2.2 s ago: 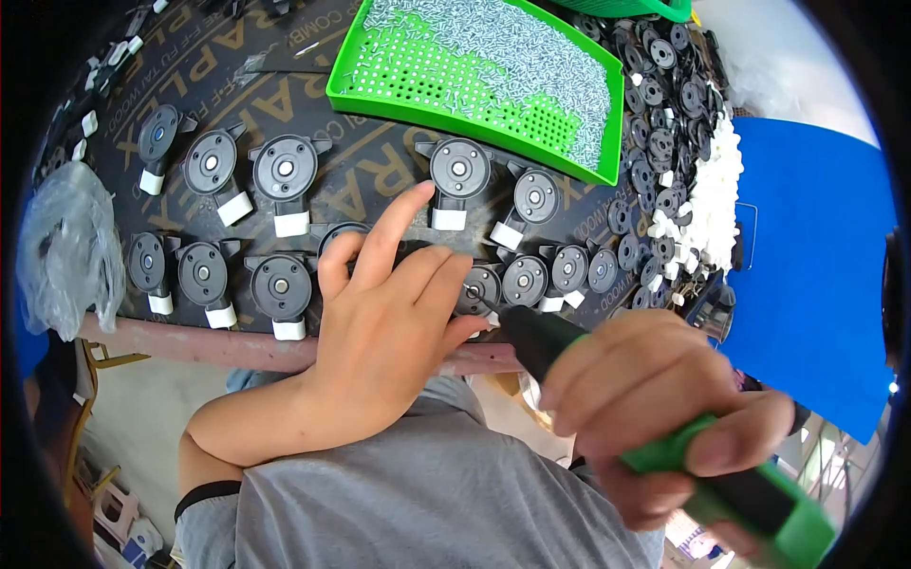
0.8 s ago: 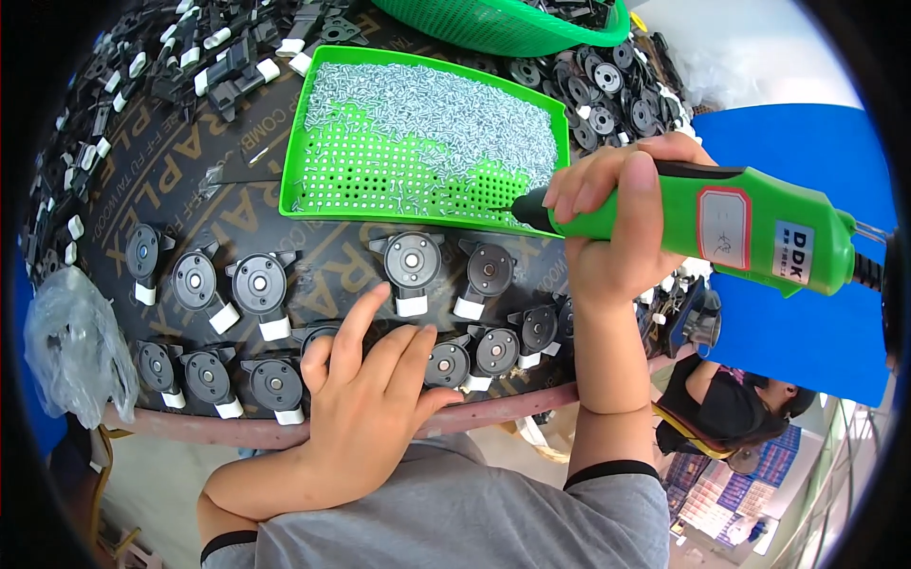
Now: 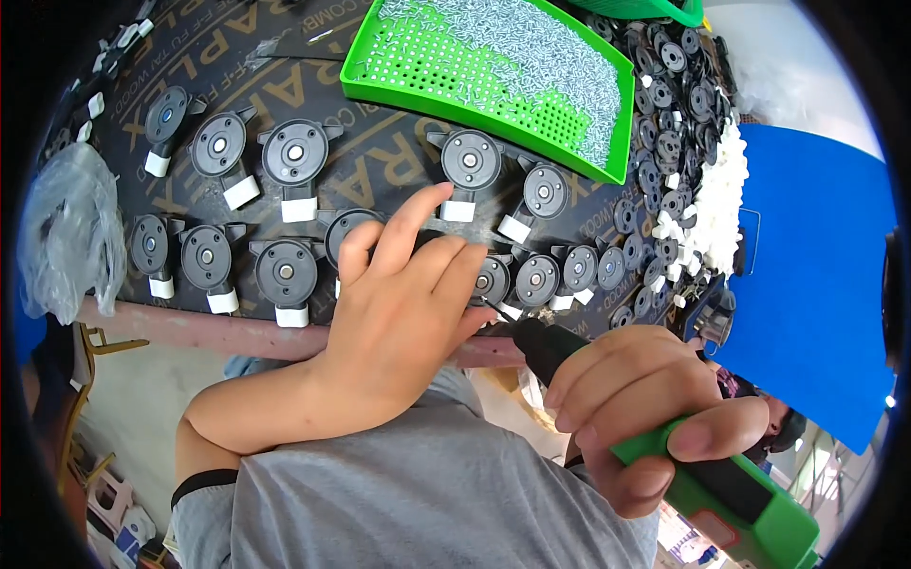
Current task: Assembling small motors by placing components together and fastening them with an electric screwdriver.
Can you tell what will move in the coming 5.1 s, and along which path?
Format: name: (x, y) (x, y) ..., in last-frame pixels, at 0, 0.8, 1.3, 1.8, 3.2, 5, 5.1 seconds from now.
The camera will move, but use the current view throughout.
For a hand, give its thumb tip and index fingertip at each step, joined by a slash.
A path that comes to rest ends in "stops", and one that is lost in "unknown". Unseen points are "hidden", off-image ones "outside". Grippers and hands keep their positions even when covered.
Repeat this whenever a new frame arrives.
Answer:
green electric screwdriver: (676, 462) (657, 483) (780, 204) (758, 173) (700, 406) (794, 315) (794, 315)
round black motor part with white tab: (487, 279) (493, 278) (500, 295) stops
round black motor part with white tab: (354, 238) (354, 238) (378, 244) (438, 280) (462, 271) (476, 274) (476, 274)
left hand: (468, 317)/(476, 253) (483, 314)/(485, 253) (364, 284)/(368, 209) (426, 321)/(429, 248) (445, 304)/(451, 237) (419, 41)/(412, 74) (430, 51)/(426, 85)
right hand: (615, 493)/(696, 434) (610, 482)/(665, 424) (774, 136)/(780, 119) (716, 104)/(722, 86) (630, 466)/(690, 370) (794, 359)/(810, 297) (793, 359)/(810, 298)

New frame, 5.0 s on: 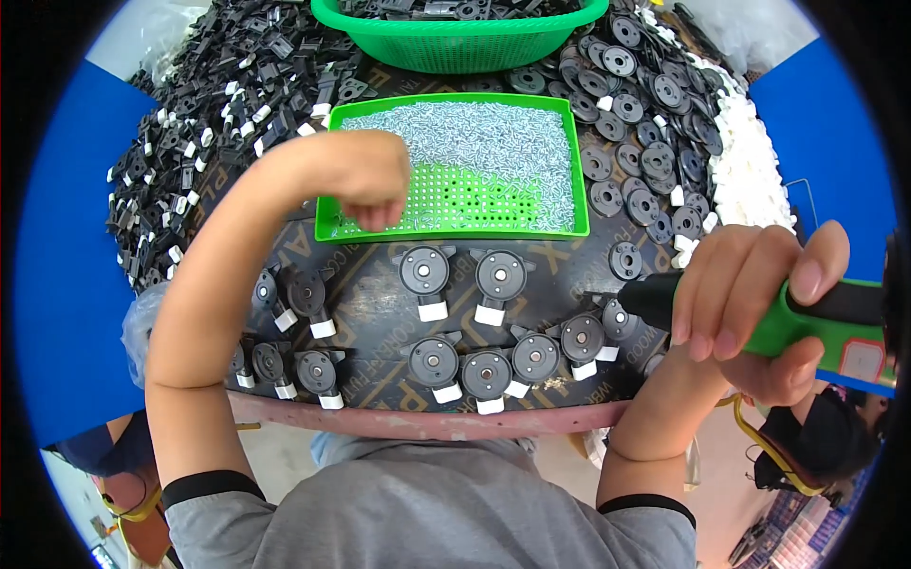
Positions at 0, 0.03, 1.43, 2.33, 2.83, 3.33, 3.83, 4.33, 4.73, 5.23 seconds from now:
green electric screwdriver: (783, 321) (781, 322) (765, 292) (642, 181) (442, 481) (381, 459) (670, 270) (634, 188) (534, 442) (427, 473)
left hand: (371, 181)/(382, 205) (382, 186)/(396, 210) (391, 379)/(415, 314) (456, 387)/(424, 330) (456, 382)/(431, 330) (456, 381)/(431, 330) (461, 387)/(430, 328) (459, 383)/(431, 325) (454, 377)/(432, 318) (456, 376)/(431, 318)
right hand: (799, 389)/(803, 280) (797, 390)/(802, 283) (757, 217)/(763, 163) (578, 127)/(593, 91) outside/(429, 504) (362, 490)/(393, 427) (709, 207)/(712, 152) (593, 134)/(598, 96) (599, 556)/(556, 469) (408, 526)/(430, 468)

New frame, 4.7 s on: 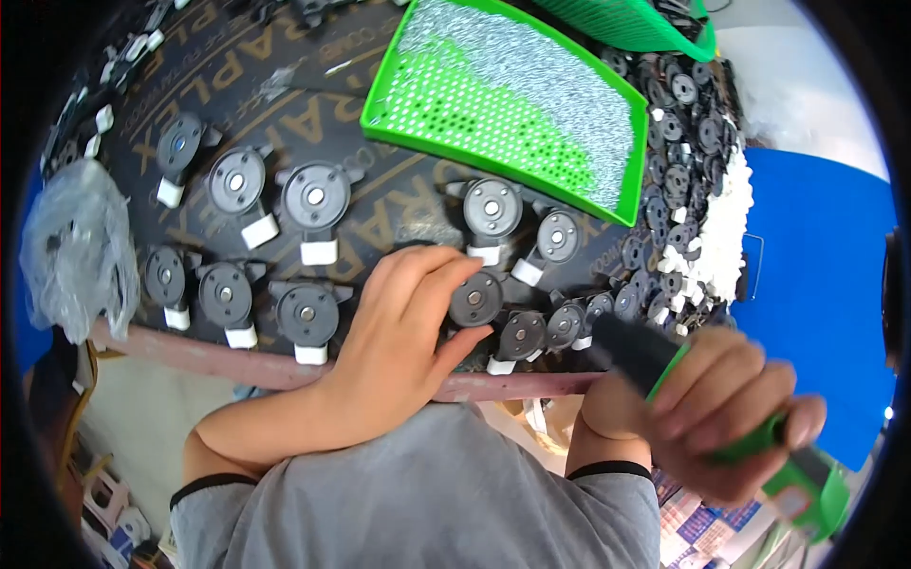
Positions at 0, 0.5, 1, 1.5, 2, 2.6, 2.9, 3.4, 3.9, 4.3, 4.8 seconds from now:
green electric screwdriver: (719, 420) (653, 463) (650, 469) (644, 460) (736, 420) (758, 232) (755, 228) (772, 359) (627, 452) (635, 442) (756, 266)
round black motor part with white tab: (474, 299) (477, 297) (478, 297) (478, 296) (493, 297) stops
round black motor part with white tab: (307, 313) (307, 313) (307, 313) (307, 313) (307, 313) (409, 313) (431, 308) stops
right hand: (770, 477)/(800, 425) (619, 521)/(675, 457) (626, 538)/(681, 477) (606, 521)/(657, 459) (746, 535)/(821, 421) (733, 174)/(760, 149) (729, 173)/(753, 142) (816, 378)/(856, 304) (613, 527)/(678, 459) (604, 500)/(663, 428) (789, 247)/(797, 212)

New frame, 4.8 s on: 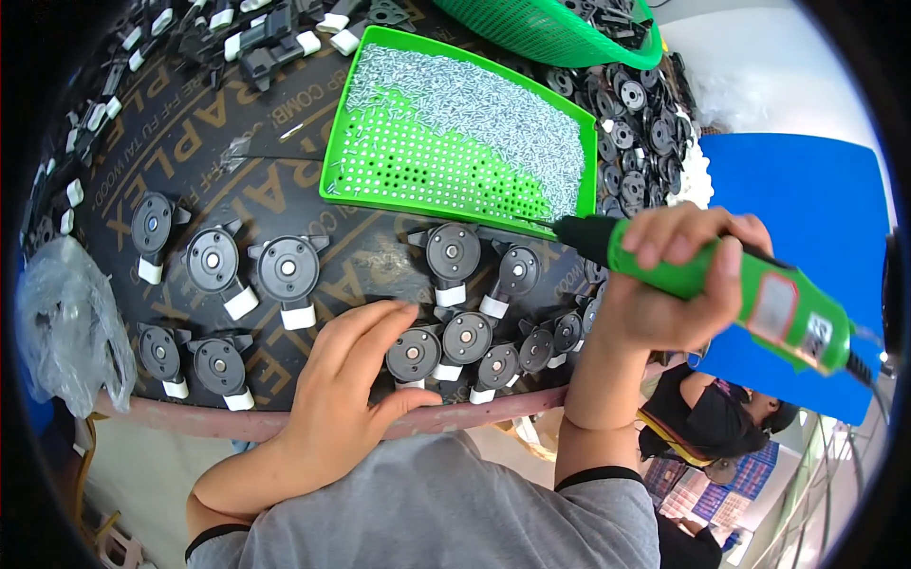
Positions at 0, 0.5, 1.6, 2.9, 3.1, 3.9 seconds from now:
green electric screwdriver: (712, 277) (697, 256) (568, 506) (721, 355) (603, 520) (623, 507)
round black motor part with white tab: (413, 353) (412, 351) (418, 348) (419, 349) (423, 344) (436, 338)
left hand: (427, 393)/(414, 316) (422, 386)/(406, 313) (422, 379)/(412, 315) (425, 380)/(414, 308) (421, 376)/(420, 310) (427, 370)/(428, 306)
right hand: (744, 256)/(751, 218) (692, 206)/(710, 179) (533, 546)/(586, 504) (787, 377)/(803, 311) outside/(654, 553) (622, 527)/(667, 467)

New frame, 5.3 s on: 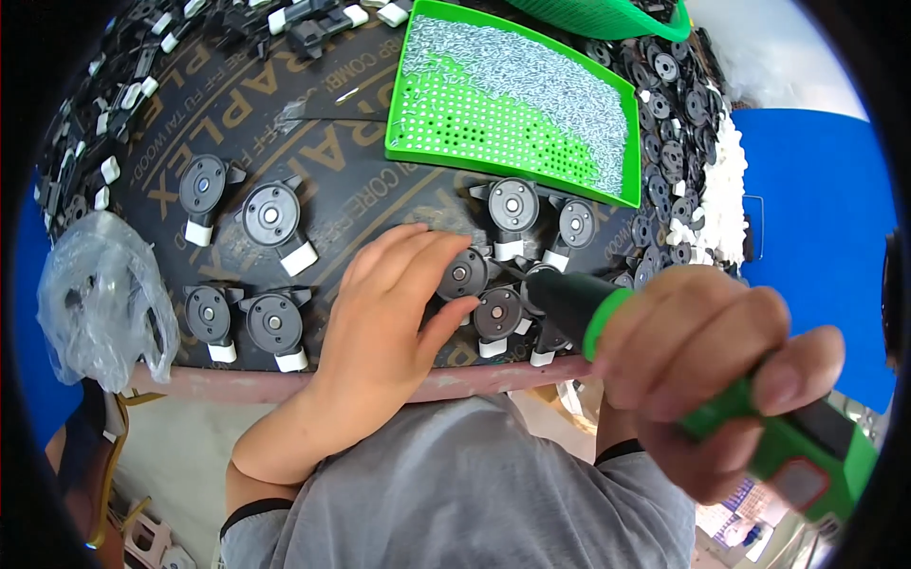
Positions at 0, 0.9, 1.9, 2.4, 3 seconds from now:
green electric screwdriver: (712, 391) (743, 294) (690, 406) (662, 382) (753, 212)
left hand: (460, 304)/(461, 240) (474, 315)/(475, 248) (471, 312)/(462, 239) (471, 312)/(465, 242) (469, 305)/(451, 222)
right hand: (726, 460)/(782, 379) (782, 313)/(795, 248) (746, 495)/(767, 429) (596, 451)/(665, 372) (758, 172)/(765, 137)

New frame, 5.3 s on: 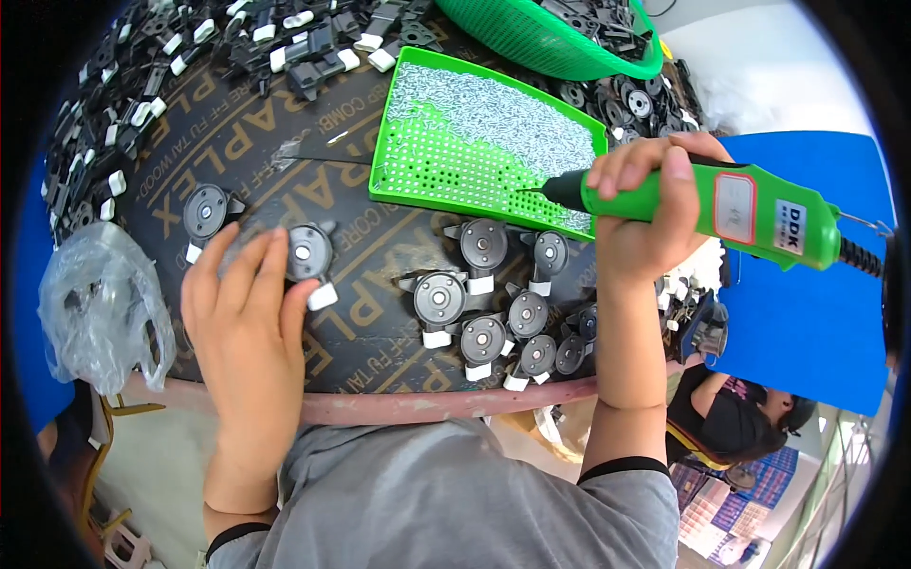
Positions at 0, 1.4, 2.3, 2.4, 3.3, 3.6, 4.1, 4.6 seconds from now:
green electric screwdriver: (697, 203) (595, 360) (659, 167) (660, 170) (556, 360) (540, 358) (568, 371) (591, 389)
round black motor part with white tab: (305, 252) (414, 287) stops
left hand: (292, 286)/(272, 233) (421, 320)/(407, 256) (425, 318)/(406, 253) (426, 319)/(407, 253) (426, 319)/(405, 256) (422, 321)/(410, 255) (415, 309)/(403, 262) (408, 309)/(410, 287)
right hand: (682, 158)/(684, 127) (577, 372)/(594, 267) (604, 105)/(626, 80) (606, 109)/(626, 81) (555, 410)/(567, 288) (525, 408)/(547, 278) (601, 451)/(628, 328) (644, 487)/(670, 382)

